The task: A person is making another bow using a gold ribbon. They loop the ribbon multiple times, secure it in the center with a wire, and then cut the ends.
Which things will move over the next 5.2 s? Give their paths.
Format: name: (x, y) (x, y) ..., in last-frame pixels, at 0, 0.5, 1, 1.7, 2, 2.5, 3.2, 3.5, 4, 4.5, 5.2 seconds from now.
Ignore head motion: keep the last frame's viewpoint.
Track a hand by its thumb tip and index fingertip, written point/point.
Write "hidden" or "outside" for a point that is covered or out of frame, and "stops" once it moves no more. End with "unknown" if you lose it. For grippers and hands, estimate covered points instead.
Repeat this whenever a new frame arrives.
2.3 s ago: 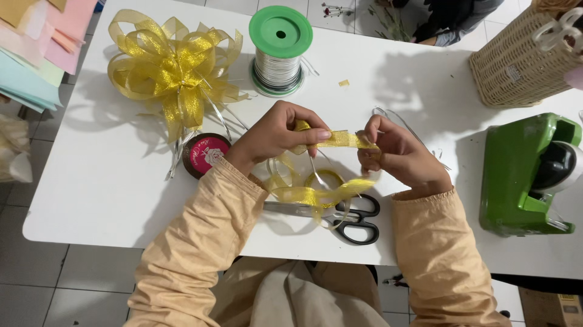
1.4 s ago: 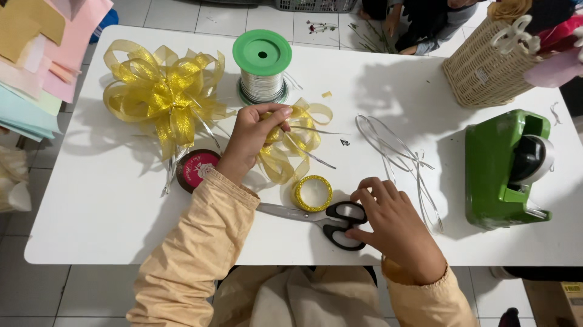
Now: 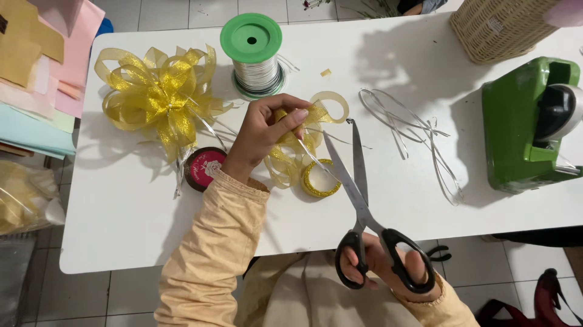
black-handled scissors: (363, 213) (367, 191) (358, 184) (382, 175) (378, 169) (355, 173) (346, 165) stops
small gold ribbon bow with wire tie: (296, 123) (316, 133) (311, 132) (293, 119) (266, 100) (285, 95) (342, 66) (355, 95) (330, 110) (341, 98) (348, 102)
gold ribbon unwinding from its roll: (288, 168) (288, 168) (288, 168) (293, 163) (287, 141) (283, 151) (258, 118) (274, 162) stops
left hand: (307, 113)/(311, 109) (331, 133)/(338, 114) (331, 134)/(334, 108) (308, 106)/(309, 97) (234, 78)/(256, 74) (274, 94)/(253, 73) (286, 91)/(285, 100) (285, 94)/(294, 88) (332, 124)/(337, 120) (322, 114)/(316, 115) (282, 98)/(278, 68)
right hand: (415, 259)/(356, 266) (389, 223)/(352, 228) (372, 215)/(346, 224) (372, 199)/(372, 205) (384, 193)/(404, 184) (367, 196)/(381, 177) (338, 79)/(342, 74) (363, 93)/(355, 94) (336, 112)/(339, 105) (342, 107)/(346, 96) (351, 112)/(361, 102)

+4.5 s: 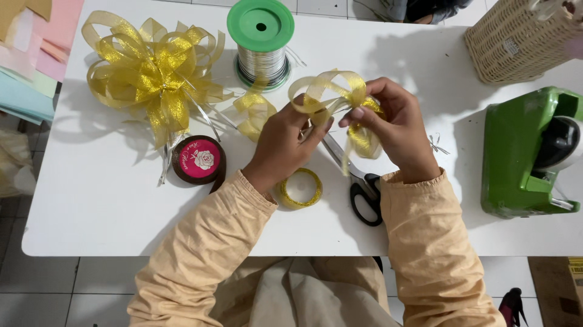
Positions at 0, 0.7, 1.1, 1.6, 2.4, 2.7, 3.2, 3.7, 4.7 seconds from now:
small gold ribbon bow with wire tie: (351, 103) (358, 108) (339, 130) (345, 157) (337, 115) (340, 106) (329, 119) (314, 104) (331, 114)
left hand: (329, 117)/(322, 117) (291, 96)/(288, 62) (286, 101)/(296, 69) (301, 121)/(306, 94) (299, 111)/(271, 67) (306, 112)/(279, 80) (323, 116)/(320, 110) (307, 98)/(305, 96) (322, 112)/(323, 106)
right hand: (350, 112)/(355, 101) (359, 119)/(371, 109) (343, 138)/(345, 125) (342, 167)/(346, 150) (335, 130)/(345, 114) (339, 112)/(352, 101) (334, 121)/(335, 114) (358, 99)/(359, 84) (357, 99)/(395, 58)

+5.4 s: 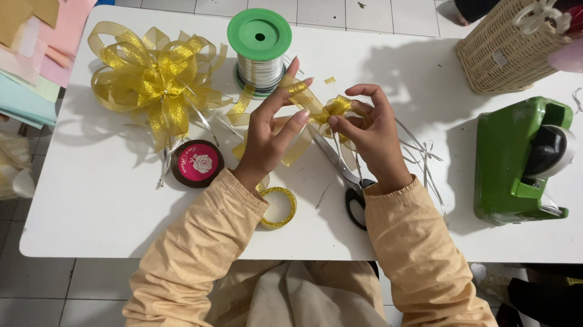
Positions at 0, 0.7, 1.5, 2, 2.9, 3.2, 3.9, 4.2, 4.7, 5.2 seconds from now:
small gold ribbon bow with wire tie: (322, 114) (338, 90) (155, 40) (177, 45) stops
gold ribbon unwinding from its roll: (240, 123) (240, 123) (240, 123) (210, 118) (288, 140) (292, 131) (306, 121) (304, 118) (312, 102) (287, 106)
left hand: (305, 113)/(311, 84) (256, 89)/(260, 106) (306, 120)/(298, 88) (287, 107)/(284, 97) (282, 106)/(293, 100) (297, 140)/(298, 110) (292, 123)/(300, 98) (296, 112)/(302, 96) (264, 113)/(270, 82) (229, 83)/(232, 70)
right hand: (331, 119)/(348, 97) (356, 94)/(367, 90) (180, 53)/(189, 50) (246, 48)/(247, 43) (309, 142)/(304, 136) (322, 135)/(318, 131) (326, 111)/(321, 112) (310, 127)/(319, 109) (351, 103)/(354, 98) (340, 111)/(339, 109)

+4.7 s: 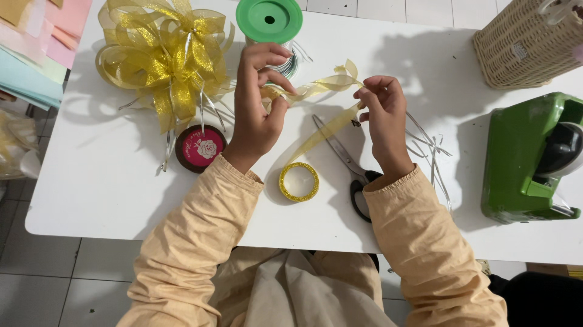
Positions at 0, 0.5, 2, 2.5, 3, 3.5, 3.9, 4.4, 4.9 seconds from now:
gold ribbon unwinding from its roll: (328, 86) (301, 90) (338, 86) (338, 97) (332, 86) (331, 116) (335, 100) (335, 102) (330, 96)
left hand: (275, 99)/(283, 66) (241, 65)/(244, 51) (318, 96)/(304, 81) (317, 103)/(321, 99) (288, 87)/(299, 80) (309, 96)/(314, 68) (328, 119)/(327, 85) (334, 123)/(320, 73) (322, 108)/(311, 80)
right hand: (364, 92)/(367, 87) (351, 100)/(350, 98) (370, 86)/(373, 85) (358, 86)/(356, 85) (363, 99)/(366, 99) (329, 141)/(336, 132) (340, 116)/(347, 109) (342, 111)/(353, 109) (340, 104)/(345, 106)

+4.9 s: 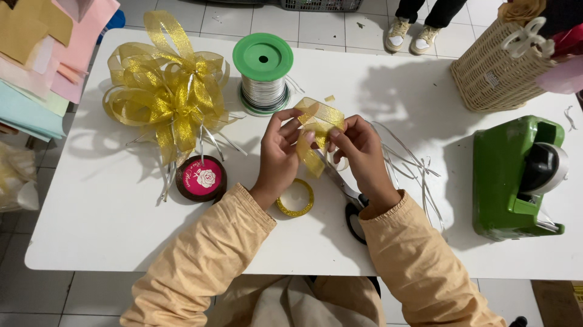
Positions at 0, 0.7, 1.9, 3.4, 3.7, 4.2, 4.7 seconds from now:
gold ribbon unwinding from its roll: (319, 127) (317, 126) (324, 135) (322, 133) (317, 121) (357, 117) (350, 116)
left hand: (313, 137)/(302, 111) (318, 134)/(308, 108) (317, 135)/(313, 126) (303, 137)/(304, 120) (289, 121)/(266, 110) (324, 148)/(309, 144) (305, 129)/(304, 136)
right hand: (330, 132)/(335, 134) (321, 141)/(323, 135) (334, 136)/(344, 125) (336, 137)/(358, 112) (362, 125)/(369, 121) (412, 98)/(402, 98) (395, 98)/(398, 110)

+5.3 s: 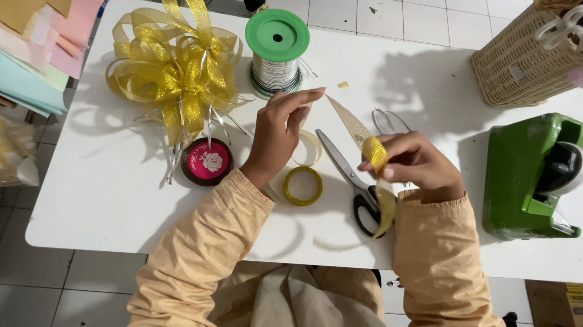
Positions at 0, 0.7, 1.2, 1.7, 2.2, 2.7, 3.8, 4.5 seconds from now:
gold ribbon unwinding from its roll: (366, 144) (339, 121) (335, 124) (343, 120) (338, 127) (339, 130) (338, 128) (340, 134)
left hand: (306, 103)/(324, 93) (330, 121)/(334, 98) (332, 130)/(330, 88) (292, 96)/(318, 84) (334, 125)/(333, 119) (342, 128)/(339, 123) (336, 123)/(333, 121) (335, 132)/(332, 118)
right hand: (380, 167)/(366, 169) (360, 116)/(365, 116) (344, 122)/(358, 119) (349, 119)/(360, 115) (342, 125)/(352, 116) (339, 125)/(348, 117) (342, 128)/(358, 113) (427, 104)/(388, 111)

